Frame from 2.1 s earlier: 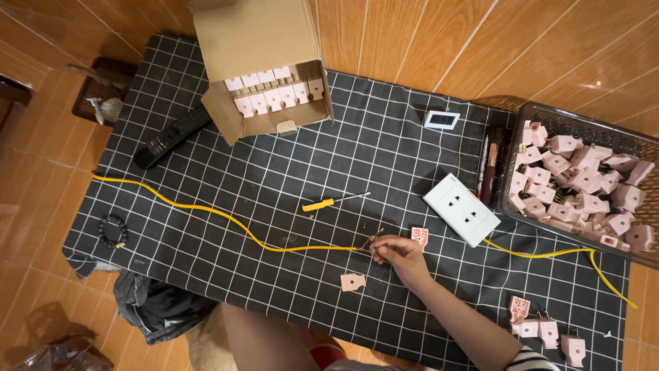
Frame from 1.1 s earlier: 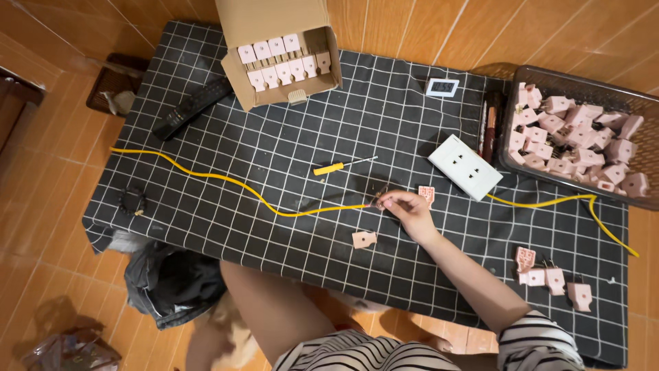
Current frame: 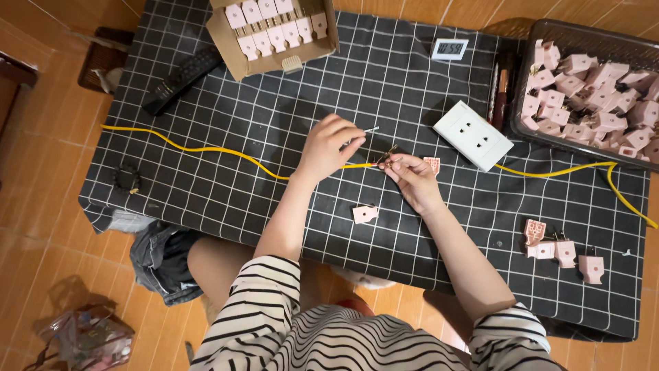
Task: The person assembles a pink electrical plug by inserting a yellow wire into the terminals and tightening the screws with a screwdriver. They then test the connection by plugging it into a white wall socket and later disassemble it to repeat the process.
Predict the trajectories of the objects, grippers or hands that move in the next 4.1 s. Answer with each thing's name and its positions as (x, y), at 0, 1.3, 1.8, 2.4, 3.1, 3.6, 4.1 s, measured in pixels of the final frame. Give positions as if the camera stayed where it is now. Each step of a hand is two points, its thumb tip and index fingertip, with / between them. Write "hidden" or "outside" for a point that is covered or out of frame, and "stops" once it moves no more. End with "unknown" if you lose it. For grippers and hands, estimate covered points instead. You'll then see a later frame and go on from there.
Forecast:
yellow and blue screwdriver: (348, 142) (348, 113) (348, 118) (352, 157) (356, 160) (367, 176) (355, 163)
yellow wire with metal plug prongs: (243, 156) (248, 155) (248, 150) (252, 150) (256, 151) (249, 154) (259, 147)
left hand: (362, 138)/(365, 135) (347, 120)/(353, 110) (347, 124)/(348, 108) (356, 155)/(354, 152) (356, 156)/(358, 158) (370, 177)/(371, 172) (357, 162)/(354, 156)
right hand: (393, 163)/(390, 155) (394, 159)/(393, 152) (400, 161)/(397, 151) (406, 162)/(403, 153) (404, 164)/(403, 155) (380, 174)/(378, 170) (409, 162)/(408, 157)

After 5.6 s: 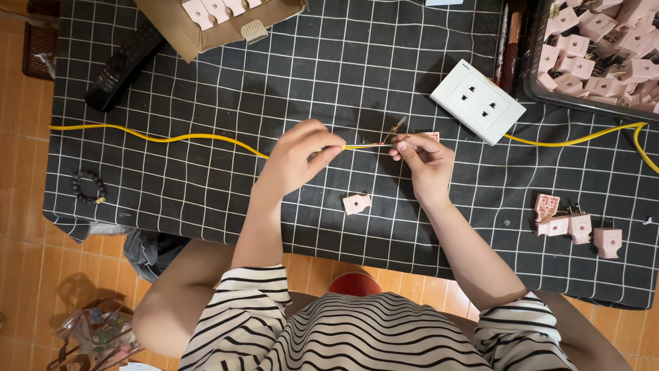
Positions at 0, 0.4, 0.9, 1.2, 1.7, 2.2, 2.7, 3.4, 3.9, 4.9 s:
yellow and blue screwdriver: (343, 147) (344, 146) (345, 146) (336, 129) (317, 116) stops
yellow wire with metal plug prongs: (229, 139) (230, 138) (230, 139) (227, 140) (227, 144) (220, 139) (229, 138) (233, 136) (233, 136) (243, 140)
pink plug cover half: (356, 203) (356, 203) (356, 203) (356, 203) (356, 203) (354, 205) (425, 125) hidden hidden (367, 140)
left hand: (338, 145)/(342, 146) (337, 143)/(349, 132) (340, 146)/(358, 137) (330, 129)/(339, 115) (361, 148)/(361, 135) (354, 113)/(358, 104) (397, 133)/(403, 119) (381, 118)/(387, 106) (388, 128)/(393, 116) (399, 149)/(417, 140)
right hand: (399, 143)/(398, 136) (402, 141)/(402, 135) (400, 142)/(400, 136) (400, 138)/(399, 132) (397, 142)/(396, 136) (350, 234)/(347, 193) (438, 123)/(420, 117) (379, 165)/(395, 116) (416, 141)/(429, 140) (424, 135)/(418, 122)

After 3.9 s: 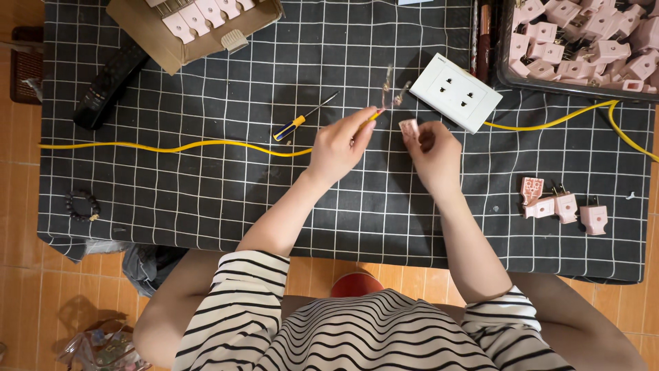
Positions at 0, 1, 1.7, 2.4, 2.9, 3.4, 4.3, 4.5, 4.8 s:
yellow wire with metal plug prongs: (221, 142) (232, 145) (221, 158) (219, 160) (220, 159) stops
pink plug base half: (410, 130) (413, 121) (383, 147) (376, 151) (380, 150) (383, 150) (398, 133) stops
left hand: (373, 124)/(376, 112) (385, 143)/(401, 133) (377, 144)/(392, 140) (369, 140)/(378, 145) (374, 143)/(379, 149) (379, 144)/(380, 139) (379, 153)/(381, 153) (375, 163)/(377, 167) (383, 162)/(371, 167)
right hand: (403, 135)/(415, 134) (408, 127)/(402, 116) (374, 153)/(370, 155) (372, 159)/(366, 149) (375, 152)/(368, 153) (376, 153)/(373, 149) (406, 126)/(391, 123) stops

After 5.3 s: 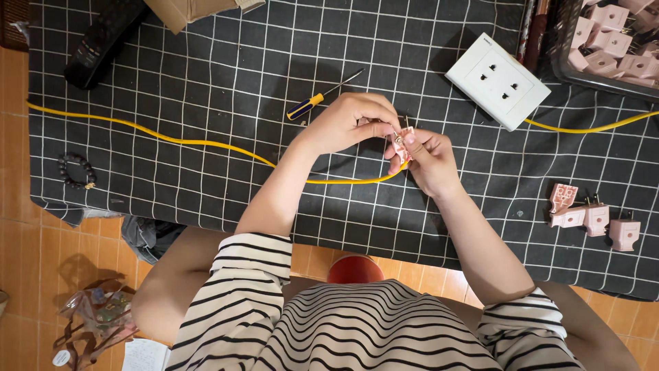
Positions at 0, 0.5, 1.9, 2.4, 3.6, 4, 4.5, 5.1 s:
yellow wire with metal plug prongs: (222, 145) (221, 149) (233, 127) (237, 129) (232, 145) (230, 146) (231, 138) (228, 139)
pink plug cover half: (377, 126) (377, 126) (377, 126) (377, 126) (377, 126) (377, 126) (377, 127) (407, 103)
pink plug base half: (404, 145) (398, 151) (429, 126) (442, 122) (441, 125) (444, 128) (445, 124) (429, 123)
left hand: (394, 131)/(400, 130) (390, 136)/(397, 137) (422, 152)/(397, 148) (423, 147)/(409, 152) (427, 143)/(420, 152) (428, 142)/(423, 152) (386, 122)/(388, 114) (398, 112)/(401, 86)
right hand: (406, 135)/(392, 139) (395, 148)/(385, 155) (435, 117)/(422, 114) (449, 116)/(440, 110) (442, 121)/(439, 119) (448, 124)/(447, 121) (447, 118)/(446, 112) (426, 119)/(425, 111)

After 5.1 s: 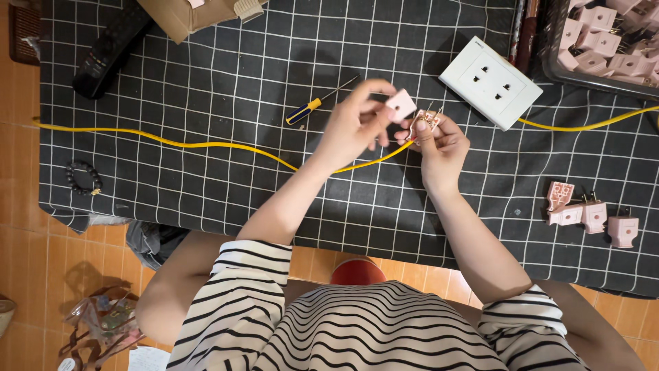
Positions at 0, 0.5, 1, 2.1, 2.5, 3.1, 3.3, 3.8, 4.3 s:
pink plug cover half: (401, 105) (420, 125) (419, 127) (422, 121) (428, 120) (408, 143) (409, 148) (408, 134) (420, 125)
pink plug base half: (424, 125) (426, 128) (421, 130) (423, 123) (429, 122) (410, 138) (411, 143) (410, 131) (419, 123)
left hand: (393, 115)/(395, 90) (407, 142)/(420, 125) (411, 137)/(423, 127) (408, 138)/(421, 123) (412, 139)/(428, 127) (412, 153)/(426, 120) (414, 157)/(429, 125) (415, 140)/(419, 114) (368, 114)/(374, 113)
right hand: (421, 121)/(420, 113) (422, 121)/(421, 111) (416, 125)/(416, 112) (419, 136)/(420, 105) (423, 133)/(424, 106) (408, 151)/(405, 132) (410, 157)/(407, 139) (398, 148)/(403, 120) (421, 127)/(409, 121)

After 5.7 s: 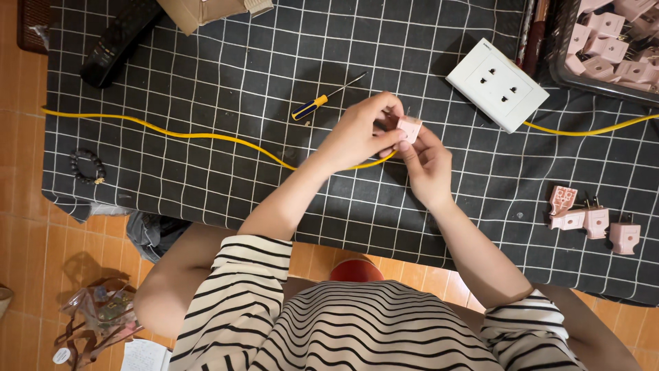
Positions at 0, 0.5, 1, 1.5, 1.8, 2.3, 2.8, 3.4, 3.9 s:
yellow wire with metal plug prongs: (232, 138) (218, 165) (222, 158) (221, 185) (233, 162) (229, 154) (230, 150) (208, 154) (214, 98)
pink plug cover half: (408, 130) (361, 181) (354, 231) (371, 215) (397, 175) (402, 163) (403, 143) (362, 116) (408, 96)
pink plug base half: (409, 127) (362, 177) (354, 228) (371, 212) (397, 173) (401, 160) (402, 140) (362, 115) (408, 97)
white wall socket with yellow cord: (497, 85) (497, 85) (497, 85) (497, 85) (497, 85) (497, 85) (497, 85) (496, 80) (421, 99)
left hand: (403, 136)/(402, 115) (395, 124)/(400, 124) (384, 106)/(387, 106) (355, 166)/(352, 169) (385, 246)/(392, 244) (387, 174)/(396, 173) (394, 154)/(400, 155) (369, 113)/(372, 125) (428, 93)/(395, 104)
right hand: (399, 141)/(399, 121) (363, 193)/(354, 170) (351, 245)/(345, 229) (367, 227)/(362, 215) (389, 181)/(386, 174) (400, 171)/(393, 170) (410, 147)/(408, 153) (447, 118)/(506, 58) (396, 134)/(435, 64)

